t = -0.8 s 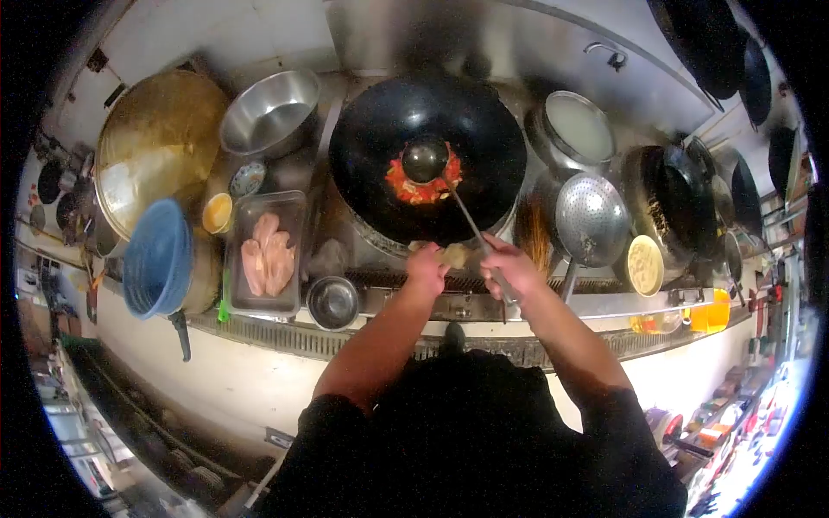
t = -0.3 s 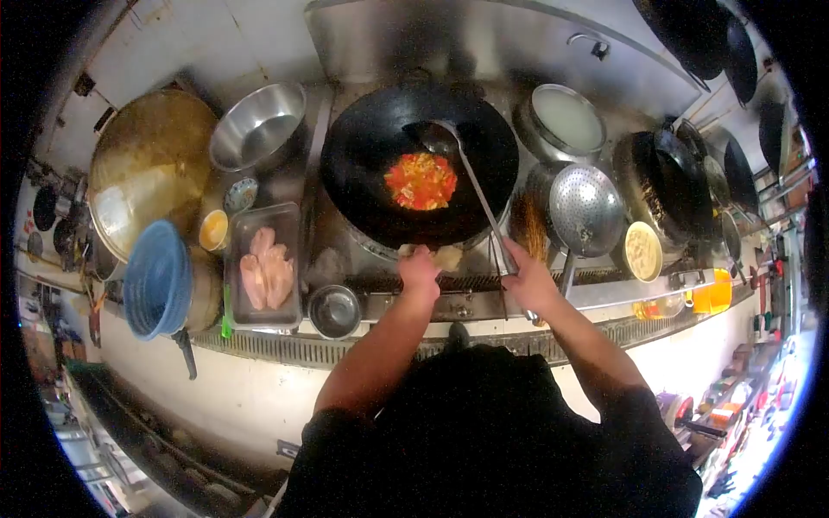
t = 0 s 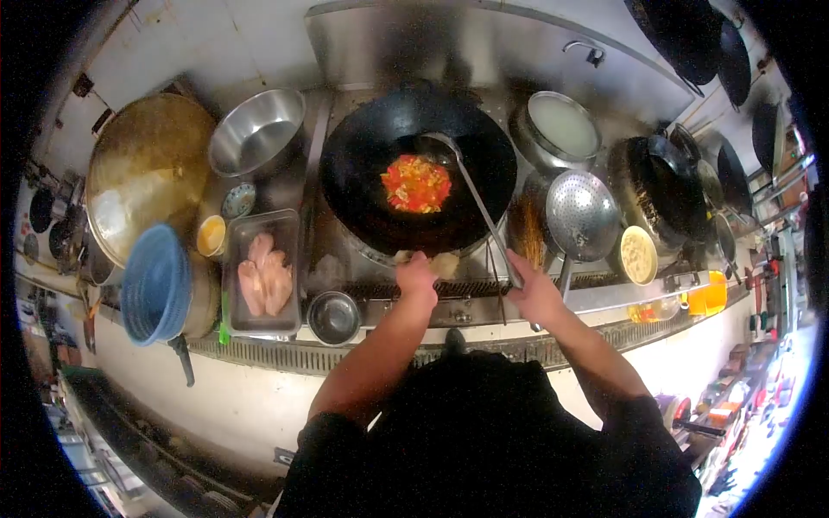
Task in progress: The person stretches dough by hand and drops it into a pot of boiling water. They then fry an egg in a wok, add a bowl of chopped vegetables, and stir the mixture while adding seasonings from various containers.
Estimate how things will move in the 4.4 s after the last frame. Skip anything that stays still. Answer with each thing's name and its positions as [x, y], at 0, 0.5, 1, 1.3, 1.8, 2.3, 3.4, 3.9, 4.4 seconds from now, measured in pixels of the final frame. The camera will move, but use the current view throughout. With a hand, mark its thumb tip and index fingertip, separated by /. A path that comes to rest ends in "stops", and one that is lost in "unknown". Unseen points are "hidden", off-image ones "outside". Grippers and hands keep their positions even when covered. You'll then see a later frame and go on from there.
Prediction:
long-handled metal ladle: [471, 189] [450, 181] [447, 185] [437, 194] [435, 196] [435, 198] [438, 185] [435, 201] [449, 190]
left hand: [420, 253]/[418, 256] [404, 269]/[412, 277] [339, 394]/[341, 397] [343, 405]/[343, 411] [351, 411]/[347, 407] [350, 415]/[347, 409] [352, 407]/[350, 405] stops
right hand: [515, 292]/[514, 250] [489, 260]/[487, 222] [484, 269]/[481, 231] [470, 270]/[471, 238] [466, 269]/[467, 236] [467, 273]/[467, 241] [491, 275]/[485, 235] [482, 278]/[476, 242] [504, 256]/[488, 224]

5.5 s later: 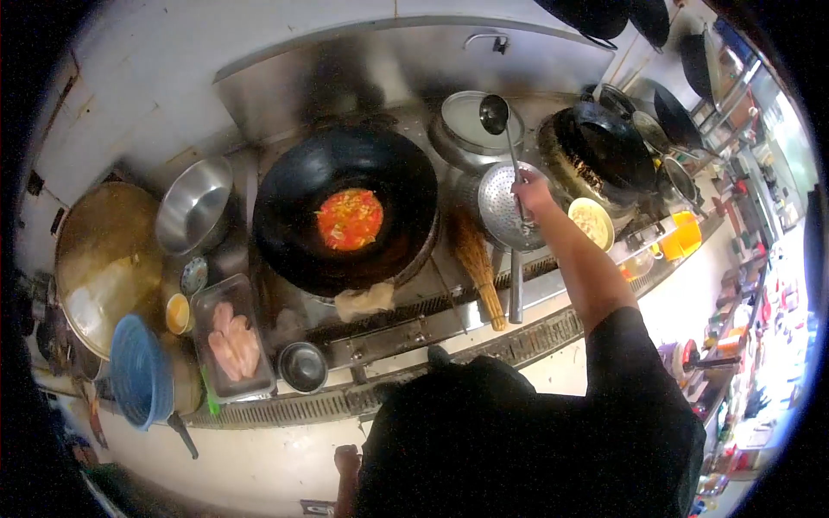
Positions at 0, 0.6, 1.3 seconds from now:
long-handled metal ladle: [508, 144] [514, 139] [360, 221]
right hand: [513, 187]/[516, 175] [545, 177]/[538, 173] [412, 278]/[404, 253]

